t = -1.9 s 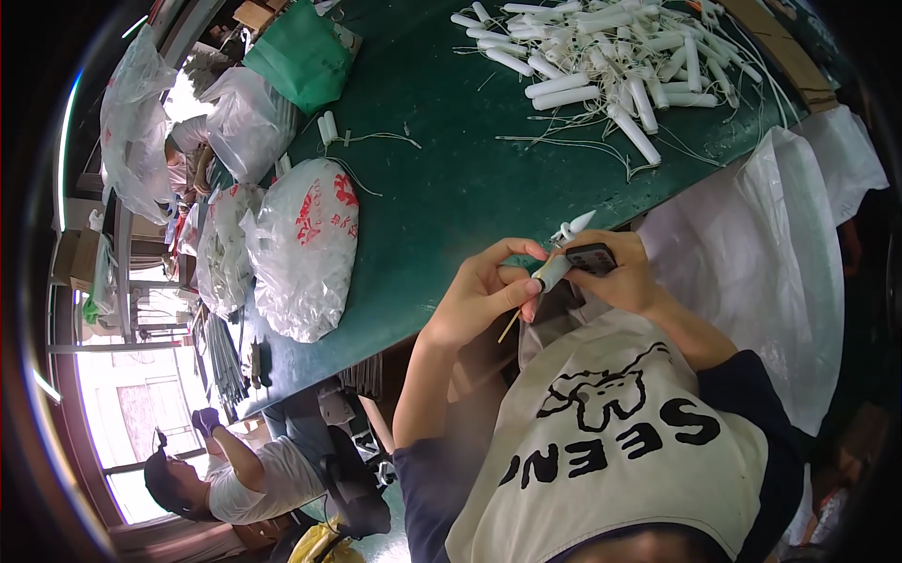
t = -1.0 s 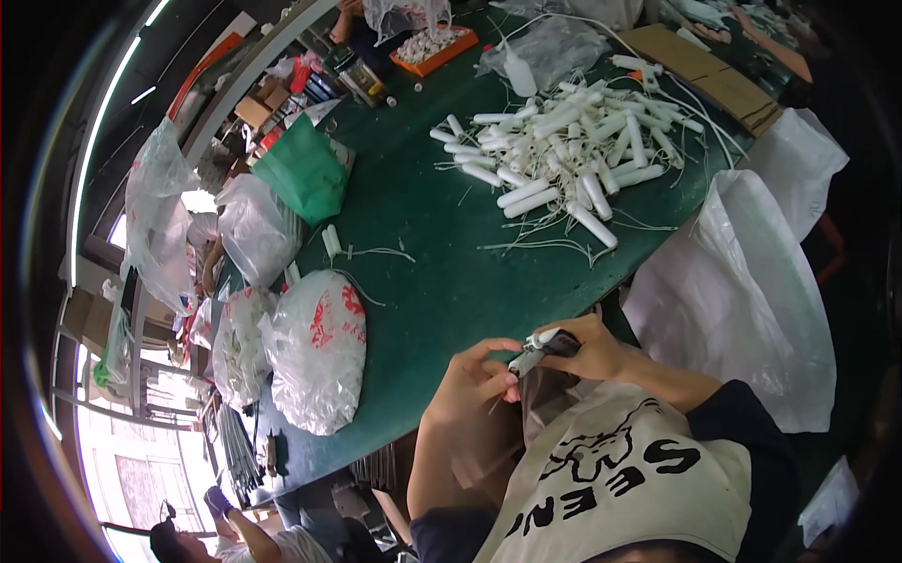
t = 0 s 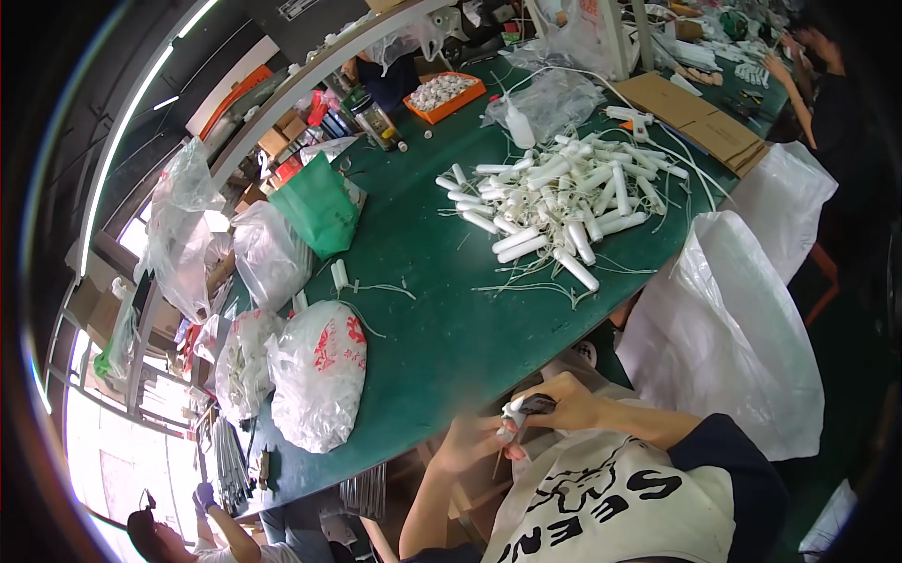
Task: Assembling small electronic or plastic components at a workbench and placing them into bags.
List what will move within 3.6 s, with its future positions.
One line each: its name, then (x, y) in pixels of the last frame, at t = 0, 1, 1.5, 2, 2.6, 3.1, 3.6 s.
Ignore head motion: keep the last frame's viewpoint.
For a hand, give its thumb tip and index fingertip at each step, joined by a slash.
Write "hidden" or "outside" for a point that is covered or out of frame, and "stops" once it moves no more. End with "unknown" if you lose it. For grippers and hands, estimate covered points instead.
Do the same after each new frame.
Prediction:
small black remote control: (538, 404) (537, 360) (536, 362) (535, 363) (539, 366) stops
flame-shaped LED tip with yellow wire: (510, 410) (508, 337) (510, 344) (513, 347) (516, 349) (520, 353) (501, 350)
white plastic candle tube: (509, 426) (509, 379) (505, 384) (507, 385) (510, 387) (515, 388) (505, 387)
left hand: (505, 434)/(515, 431) (500, 373)/(515, 373) (503, 380)/(520, 380) unknown
right hand: (523, 422)/(513, 400) (519, 384)/(519, 371) (522, 385)/(514, 372) (522, 388)/(515, 374) (524, 389)/(523, 378) stops

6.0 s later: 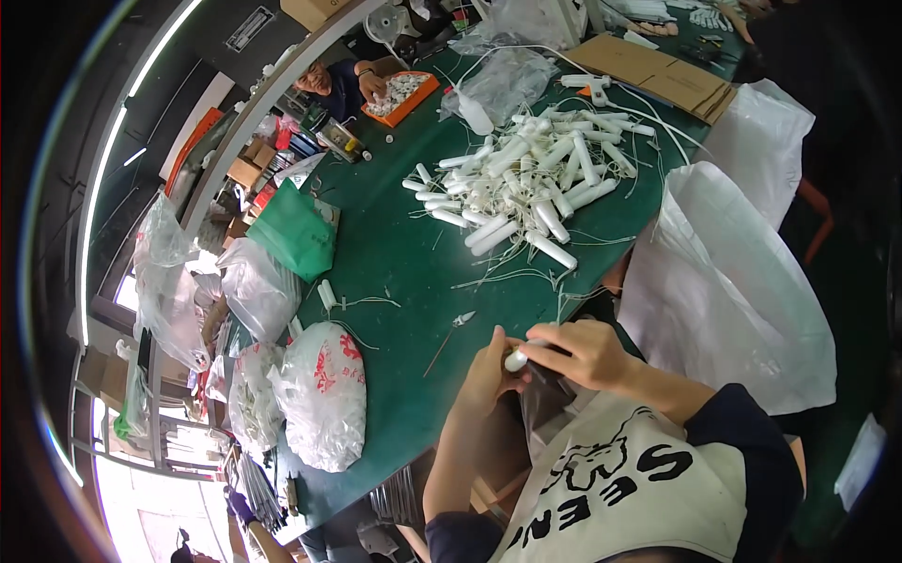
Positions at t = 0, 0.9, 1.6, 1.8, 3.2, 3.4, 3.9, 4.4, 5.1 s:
small black remote control: hidden (588, 371) (578, 347) (579, 343) (619, 346) (717, 294) (753, 301) (812, 298) (748, 310)
white plastic candle tube: (517, 360) (383, 346) (268, 407) (260, 440) hidden hidden hidden hidden hidden
large white woven sack: (733, 289) (733, 289) (733, 289) (733, 289) (733, 289) (733, 289) (734, 322) (745, 314) (742, 297)
left hand: (499, 323)/(528, 348) (375, 366)/(360, 365) (282, 416)/(288, 415) (274, 451)/(278, 446) (393, 423)/(387, 413) (442, 398)/(440, 390) (474, 407)/(472, 402) (468, 418)/(467, 412) (474, 418)/(477, 414)
right hand: (552, 354)/(529, 348) (560, 352)/(552, 352) (552, 334)/(544, 330) (553, 336)/(545, 332) (606, 331)/(605, 323) (710, 284)/(720, 266) (737, 307)/(743, 316) (796, 290)/(802, 306) (741, 291)/(747, 281)

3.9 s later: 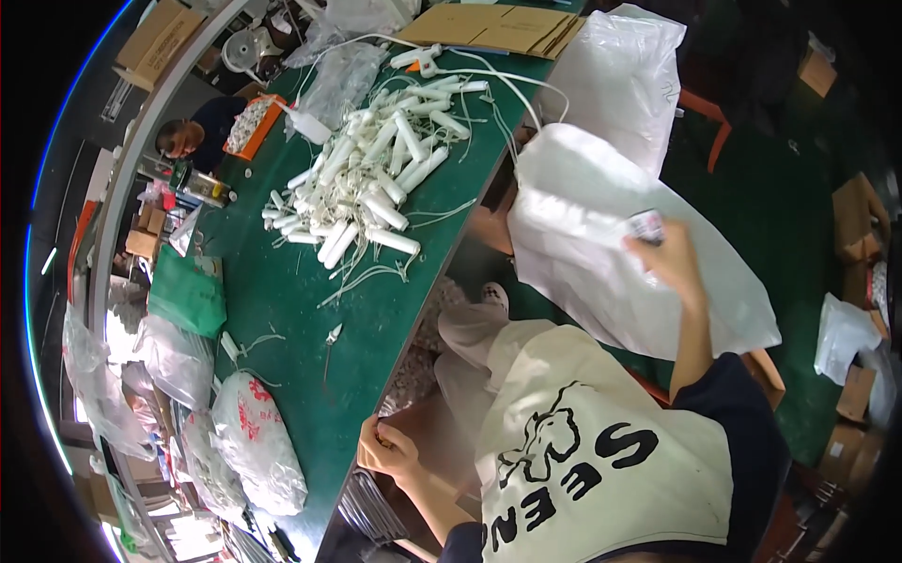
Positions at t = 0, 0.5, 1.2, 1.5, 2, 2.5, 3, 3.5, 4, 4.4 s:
small black remote control: (645, 227) (720, 205) (638, 240) (533, 273) hidden hidden hidden hidden (475, 276) (478, 322)
translucent plastic bag with red print: hidden hidden hidden hidden hidden hidden hidden hidden (485, 241) (436, 348)
large white woven sack: (634, 253) (647, 240) (634, 220) stops
left hand: (373, 421)/(371, 415) (375, 432)/(373, 426) (383, 430)/(384, 425) (385, 430)/(387, 426) (349, 401)/(348, 399) (362, 409)/(366, 407) (360, 410)/(365, 408) (351, 397)/(356, 395) (427, 384)/(425, 382) (453, 393)/(399, 388)
right hand: (628, 238)/(640, 246) (697, 201)/(710, 217) (624, 221)/(628, 208) (527, 275)/(530, 269) (488, 200)/(484, 196) (429, 433)/(426, 429) (505, 292)/(504, 291) (484, 206)/(487, 206) (466, 293)/(468, 275) (470, 335)/(464, 334)

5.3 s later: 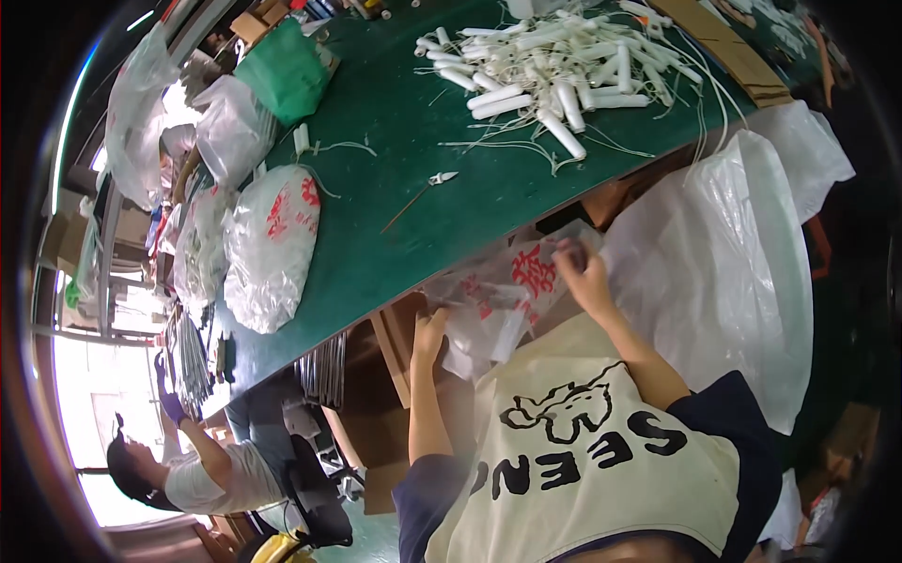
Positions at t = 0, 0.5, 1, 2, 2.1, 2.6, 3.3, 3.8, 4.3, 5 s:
small black remote control: (575, 256) (504, 293) (521, 275) (510, 296) (513, 293) (519, 284) (566, 253) (527, 278) (558, 258) (595, 234)
translucent plastic bag with red print: (505, 293) (505, 290) (520, 290) (544, 270) (543, 270) (526, 277) (483, 295) (472, 297) (479, 322) (481, 285)
left hand: (442, 308)/(449, 317) (503, 336)/(494, 336) (492, 306)/(487, 298) (490, 310)/(491, 314) (492, 309)/(493, 315) (495, 312)/(492, 314) (414, 309)/(410, 299) (505, 327)/(502, 305) (465, 323)/(460, 313) (375, 327)/(375, 317)
right hand: (559, 257)/(563, 250) (492, 314)/(498, 301) (506, 300)/(507, 293) (504, 318)/(511, 304) (503, 321)/(509, 296) (502, 308)/(506, 298) (545, 267)/(550, 268) (530, 303)/(521, 267) (526, 336)/(514, 296) (578, 242)/(581, 233)

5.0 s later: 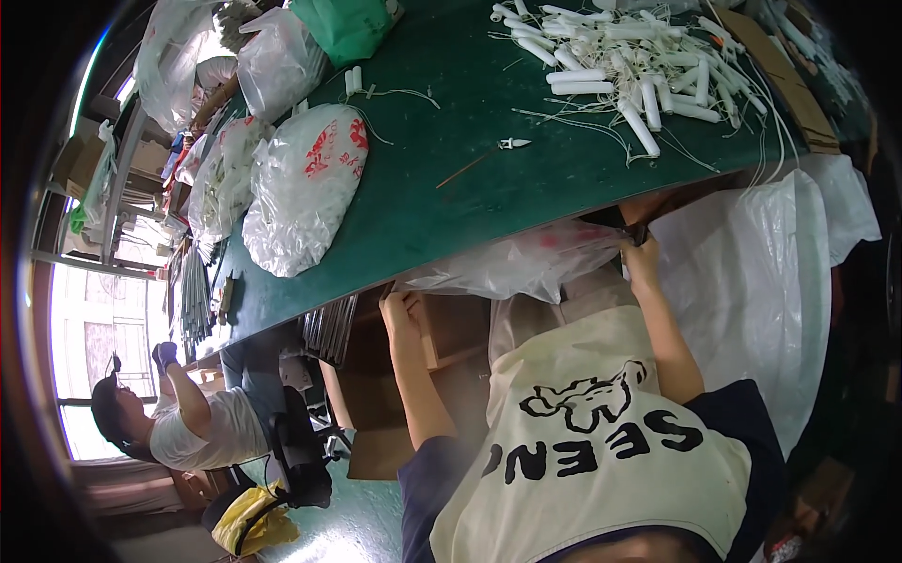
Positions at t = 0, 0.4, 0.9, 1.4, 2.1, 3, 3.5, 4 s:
small black remote control: (637, 234) (563, 267) (578, 257) (588, 303) (634, 234) (639, 234) (651, 233) (643, 240)
translucent plastic bag with red print: (519, 262) (509, 280) (518, 282) (527, 286) (522, 285) (533, 298) (541, 291) (557, 285)
left hand: (401, 288)/(402, 278) (435, 274)/(445, 269) (461, 277)/(456, 282) (533, 287)/(524, 284) (471, 309)/(471, 288) (272, 214)/(263, 218) (296, 233)/(283, 228) (529, 272)/(521, 281)
right hand: (620, 238)/(624, 230) (559, 288)/(569, 247) (564, 267)/(573, 251) (564, 264)/(563, 273) (622, 246)/(619, 225) (619, 246)/(615, 230) (630, 232)/(625, 227) (627, 241)/(618, 244)

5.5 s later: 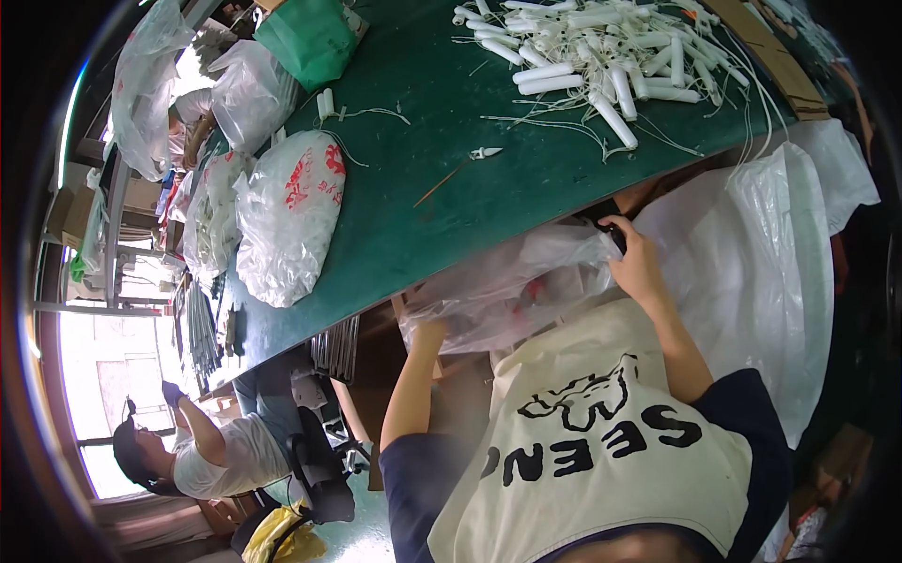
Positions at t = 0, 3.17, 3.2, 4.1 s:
white plastic candle tube: hidden (328, 276) (325, 272) (329, 306)
translucent plastic bag with red print: (514, 289) (199, 261) (198, 253) (254, 225)
left hand: (457, 309)/(445, 298) (133, 362)/(130, 339) (137, 339)/(135, 318) (296, 215)/(237, 196)
right hand: (618, 246)/(609, 219) (619, 205)/(597, 201) (618, 205)/(596, 201) (592, 212)/(581, 208)

